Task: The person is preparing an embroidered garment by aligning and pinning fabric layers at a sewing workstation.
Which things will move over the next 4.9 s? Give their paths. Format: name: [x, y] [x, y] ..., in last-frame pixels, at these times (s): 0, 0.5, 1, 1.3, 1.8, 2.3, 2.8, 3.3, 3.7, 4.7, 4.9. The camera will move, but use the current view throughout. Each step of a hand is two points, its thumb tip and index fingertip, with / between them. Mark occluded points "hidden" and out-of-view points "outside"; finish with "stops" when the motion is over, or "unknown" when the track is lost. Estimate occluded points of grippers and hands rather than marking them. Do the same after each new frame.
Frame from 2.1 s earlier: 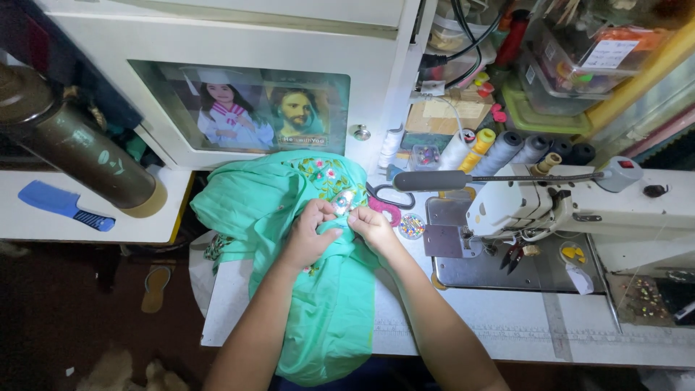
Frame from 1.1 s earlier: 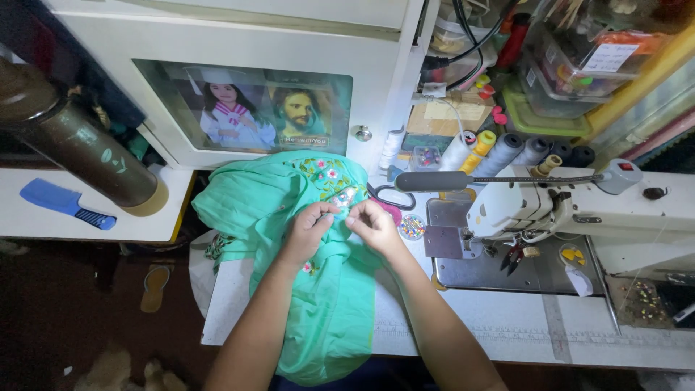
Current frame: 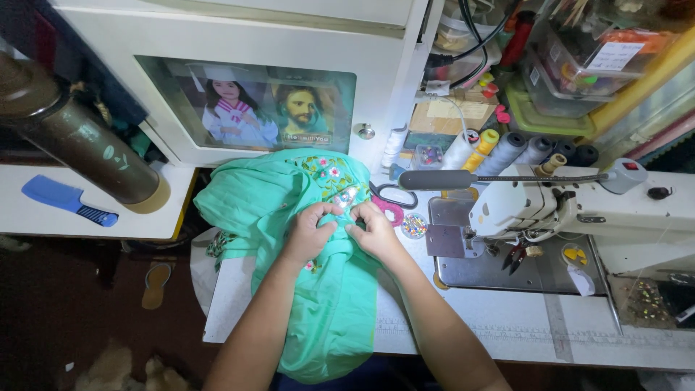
left hand: [335, 223]/[342, 210] [339, 222]/[342, 212] [338, 223]/[342, 212] [338, 222]/[343, 212] [329, 208]/[338, 202] [346, 226]/[336, 215] [331, 215]/[338, 210] [344, 217]/[342, 203] [346, 216]/[343, 205] [341, 214]/[344, 204] [340, 213]/[342, 202]
right hand: [347, 227]/[353, 221] [347, 228]/[353, 222] [347, 229]/[353, 222] [347, 229]/[354, 222] [351, 230]/[356, 222] [353, 225]/[358, 218] [351, 217]/[354, 211] [349, 210]/[349, 210] [341, 206]/[349, 213] [350, 214]/[349, 214] [351, 213]/[349, 215]

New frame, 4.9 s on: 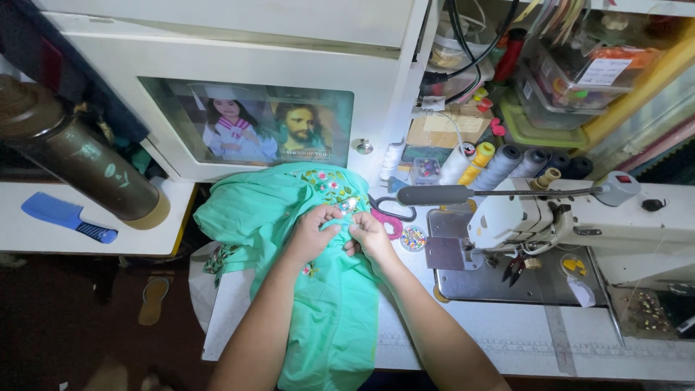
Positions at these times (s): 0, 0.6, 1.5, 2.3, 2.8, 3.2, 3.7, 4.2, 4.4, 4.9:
mint green embroidered garment: [315, 258] [315, 258] [312, 256] [310, 253] [311, 252] [313, 253] [313, 253] [312, 260] [307, 262] [299, 268]
left hand: [340, 226]/[341, 215] [340, 226]/[344, 215] [329, 215]/[332, 201] [320, 209]/[314, 193] [318, 208]/[314, 191] [339, 217]/[336, 205] [328, 213]/[329, 202] [325, 211]/[325, 200] [322, 206]/[318, 196] [342, 325]/[320, 281]
right hand: [351, 226]/[349, 227] [348, 228]/[347, 225] [347, 226]/[346, 228] [345, 240]/[341, 225] [345, 232]/[347, 218] [349, 222]/[347, 221] [341, 230]/[342, 227] [344, 238]/[342, 224] [346, 246]/[345, 229] [375, 283]/[374, 272]

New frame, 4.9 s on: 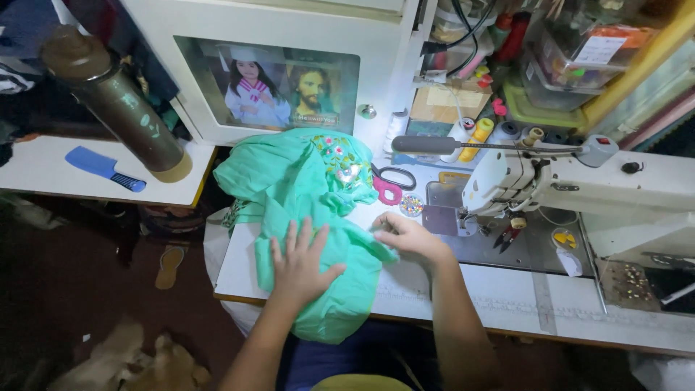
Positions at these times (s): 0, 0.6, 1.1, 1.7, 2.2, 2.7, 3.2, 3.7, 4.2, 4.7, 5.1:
left hand: [343, 268]/[325, 230] [338, 279]/[321, 234] [325, 245]/[324, 229] [333, 211]/[341, 194] [331, 213]/[341, 194] [340, 218]/[342, 203] [285, 237]/[285, 231] [286, 168]/[285, 160] [340, 185]/[339, 186] [356, 199]/[362, 189] [358, 203]/[356, 196]
right hand: [375, 236]/[375, 228] [396, 265]/[394, 268] [400, 258]/[400, 251] [402, 252]/[402, 247] [403, 255]/[407, 244] [409, 259]/[413, 246] [410, 261]/[413, 245] [385, 241]/[382, 223] [385, 203]/[381, 183] [387, 210]/[385, 188] [384, 212]/[382, 194]

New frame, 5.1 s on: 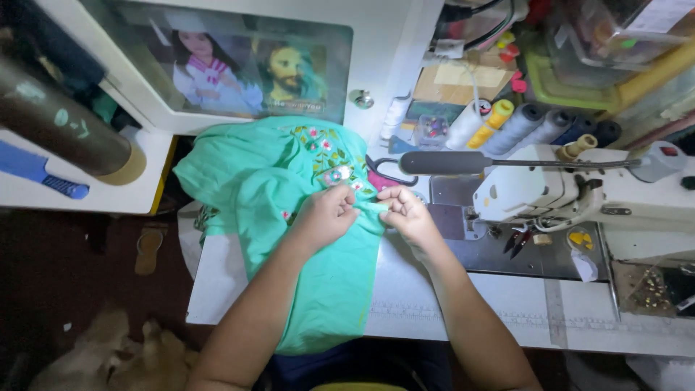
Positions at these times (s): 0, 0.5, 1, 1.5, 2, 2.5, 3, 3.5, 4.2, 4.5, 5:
left hand: [352, 212]/[350, 205] [359, 222]/[356, 214] [368, 224]/[355, 218] [361, 227]/[358, 216] [356, 217]/[353, 217] [352, 206]/[350, 205] [348, 217]/[353, 201] [334, 207]/[350, 197] [346, 213]/[351, 203] [336, 205]/[348, 195] [353, 218]/[356, 197]
right hand: [381, 216]/[379, 195] [380, 224]/[376, 202] [373, 223]/[369, 199] [370, 221]/[367, 201] [359, 233]/[369, 197] [372, 215]/[363, 205] [376, 210]/[372, 205] [381, 209]/[373, 205] [369, 219]/[369, 203] [380, 210]/[377, 201] [364, 223]/[371, 201]

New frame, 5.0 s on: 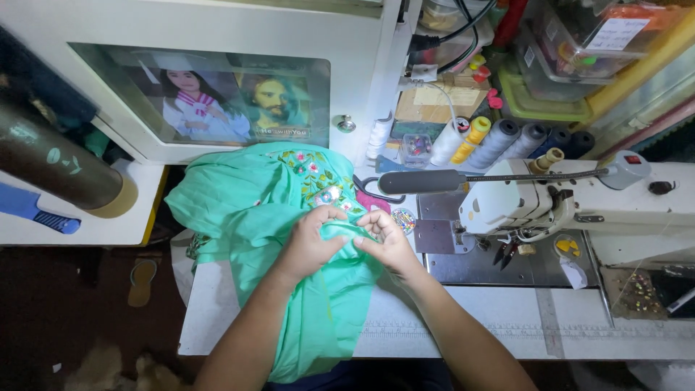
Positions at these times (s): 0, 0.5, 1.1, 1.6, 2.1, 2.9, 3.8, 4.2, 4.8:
left hand: [342, 238]/[344, 218] [314, 226]/[326, 238] [315, 228]/[345, 217] [347, 236]/[357, 233] [338, 242]/[353, 230] [346, 242]/[353, 232] [345, 245]/[357, 241] [349, 245]/[348, 236] [350, 241]/[349, 253]
right hand: [354, 242]/[360, 221] [371, 239]/[366, 247] [364, 246]/[360, 255] [370, 244]/[358, 251] [372, 240]/[363, 247] [368, 241]/[359, 238] [360, 241]/[359, 244] [361, 241]/[361, 241] [369, 246]/[367, 252]

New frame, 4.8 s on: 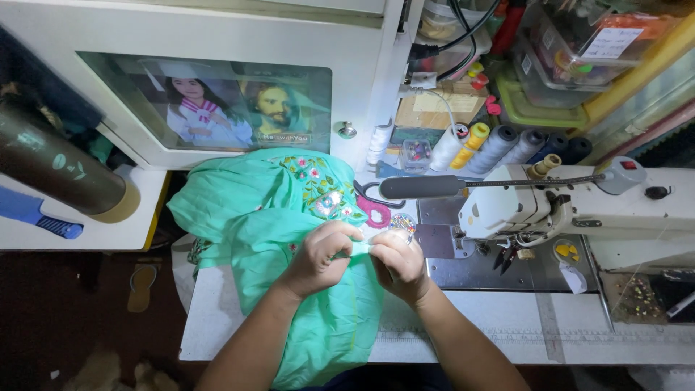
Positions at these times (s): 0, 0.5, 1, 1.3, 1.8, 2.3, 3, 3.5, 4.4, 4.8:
mint green embroidered garment: [291, 248] [291, 248] [291, 249] [291, 249] [292, 249] [292, 248] [291, 246] [290, 251] [263, 333] [334, 284]
left hand: [352, 243]/[351, 255] [355, 246]/[348, 252] [352, 246]/[345, 239] [353, 241]/[346, 231] [351, 239]/[342, 228] [338, 245]/[344, 229] [357, 244]/[347, 228] [344, 234]/[351, 229] outside [359, 247]/[361, 244]
right hand: [371, 247]/[369, 254] [370, 247]/[368, 254] [373, 247]/[368, 255] [371, 248]/[364, 253] [370, 248]/[365, 240] [364, 238]/[363, 237] [360, 240]/[363, 236] [356, 248]/[358, 240] unknown

